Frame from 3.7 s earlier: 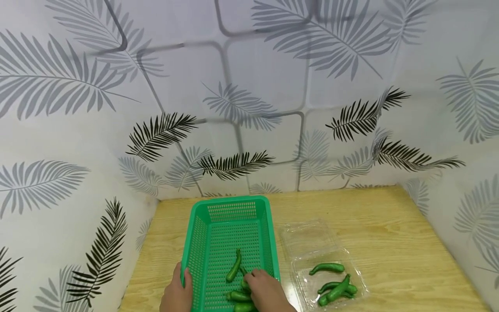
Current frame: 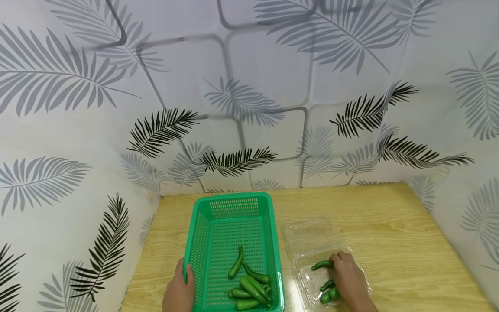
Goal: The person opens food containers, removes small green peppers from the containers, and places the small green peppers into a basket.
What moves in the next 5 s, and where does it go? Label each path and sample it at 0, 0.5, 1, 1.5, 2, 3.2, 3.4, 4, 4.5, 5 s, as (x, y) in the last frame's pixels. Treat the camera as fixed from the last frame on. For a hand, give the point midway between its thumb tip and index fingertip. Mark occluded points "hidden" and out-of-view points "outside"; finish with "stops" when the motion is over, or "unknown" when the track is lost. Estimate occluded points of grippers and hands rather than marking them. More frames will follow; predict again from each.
small green pepper: (326, 263) (325, 263) (319, 259) (310, 260) (289, 264) (254, 275) (251, 277) (250, 282) (251, 286) (252, 289)
right hand: (327, 255) (325, 256) (321, 255) (311, 255) (291, 259) (263, 264) (260, 266) (258, 271) (258, 273) (258, 277)

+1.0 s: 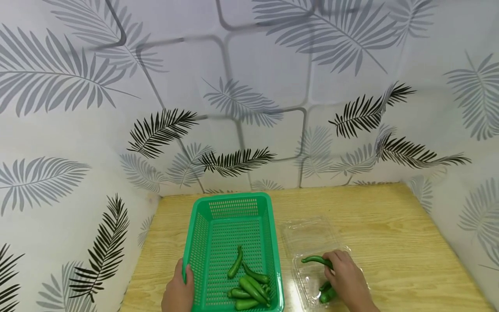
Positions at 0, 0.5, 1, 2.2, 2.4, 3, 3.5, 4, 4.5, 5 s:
small green pepper: (318, 259) (309, 259) (289, 264) (253, 275) (250, 277) (250, 282) (250, 286) (251, 289) (255, 286) (255, 286)
right hand: (320, 255) (310, 255) (290, 259) (262, 264) (259, 266) (257, 271) (257, 273) (257, 277) (263, 272) (306, 254)

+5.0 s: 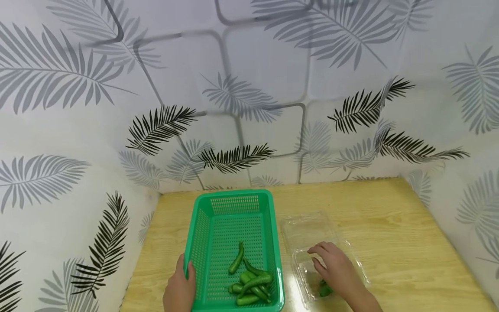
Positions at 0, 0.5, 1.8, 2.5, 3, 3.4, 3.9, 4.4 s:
small green pepper: (326, 289) (330, 290) (330, 284) (326, 278) (325, 278) (323, 277) (310, 277) (293, 279)
right hand: (305, 249) (326, 267) (322, 276) (315, 269) (313, 268) (312, 268) (299, 268) (284, 270)

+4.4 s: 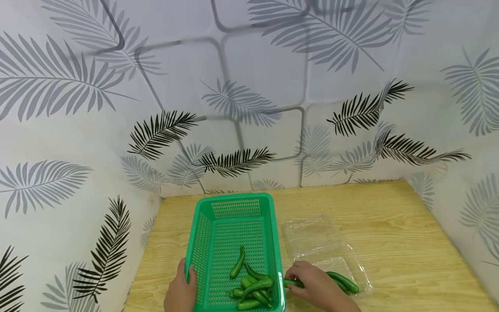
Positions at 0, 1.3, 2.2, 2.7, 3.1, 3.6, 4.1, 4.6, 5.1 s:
small green pepper: (293, 283) (265, 270) (252, 281) (248, 280) (248, 278) (245, 262) stops
small green pepper: (337, 283) (337, 283) (337, 283) (337, 283) (337, 283) (337, 283) (337, 283) (318, 280) (320, 280)
right hand: (285, 274) (262, 262) (250, 278) (252, 281) (256, 276) (286, 260) (311, 268) (317, 272) (320, 274)

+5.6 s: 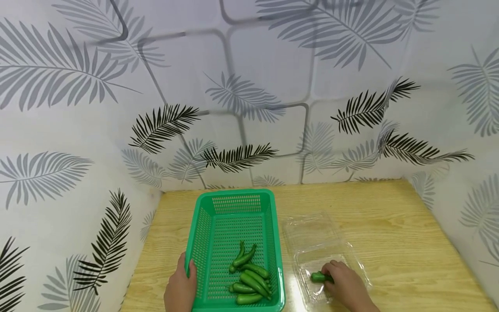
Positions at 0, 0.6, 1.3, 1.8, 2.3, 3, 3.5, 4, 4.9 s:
small green pepper: (322, 277) (323, 269) (301, 267) (276, 268) (258, 274) (245, 281) (243, 286) (243, 286) (252, 287)
right hand: (319, 269) (317, 262) (295, 260) (273, 261) (258, 266) (247, 271) (250, 273) (252, 272) (277, 256)

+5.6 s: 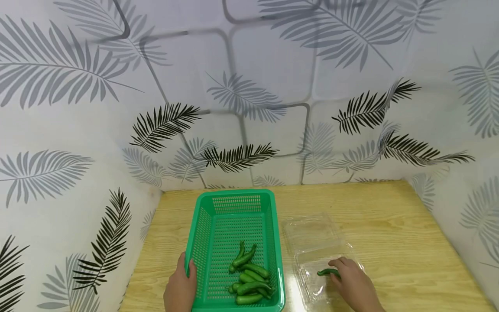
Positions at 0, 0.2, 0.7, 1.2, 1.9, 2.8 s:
small green pepper: (331, 271) (330, 271) (330, 273) (323, 265) (286, 266) (250, 276)
right hand: (323, 262) (324, 264) (326, 267) (320, 260) (281, 258) (253, 266)

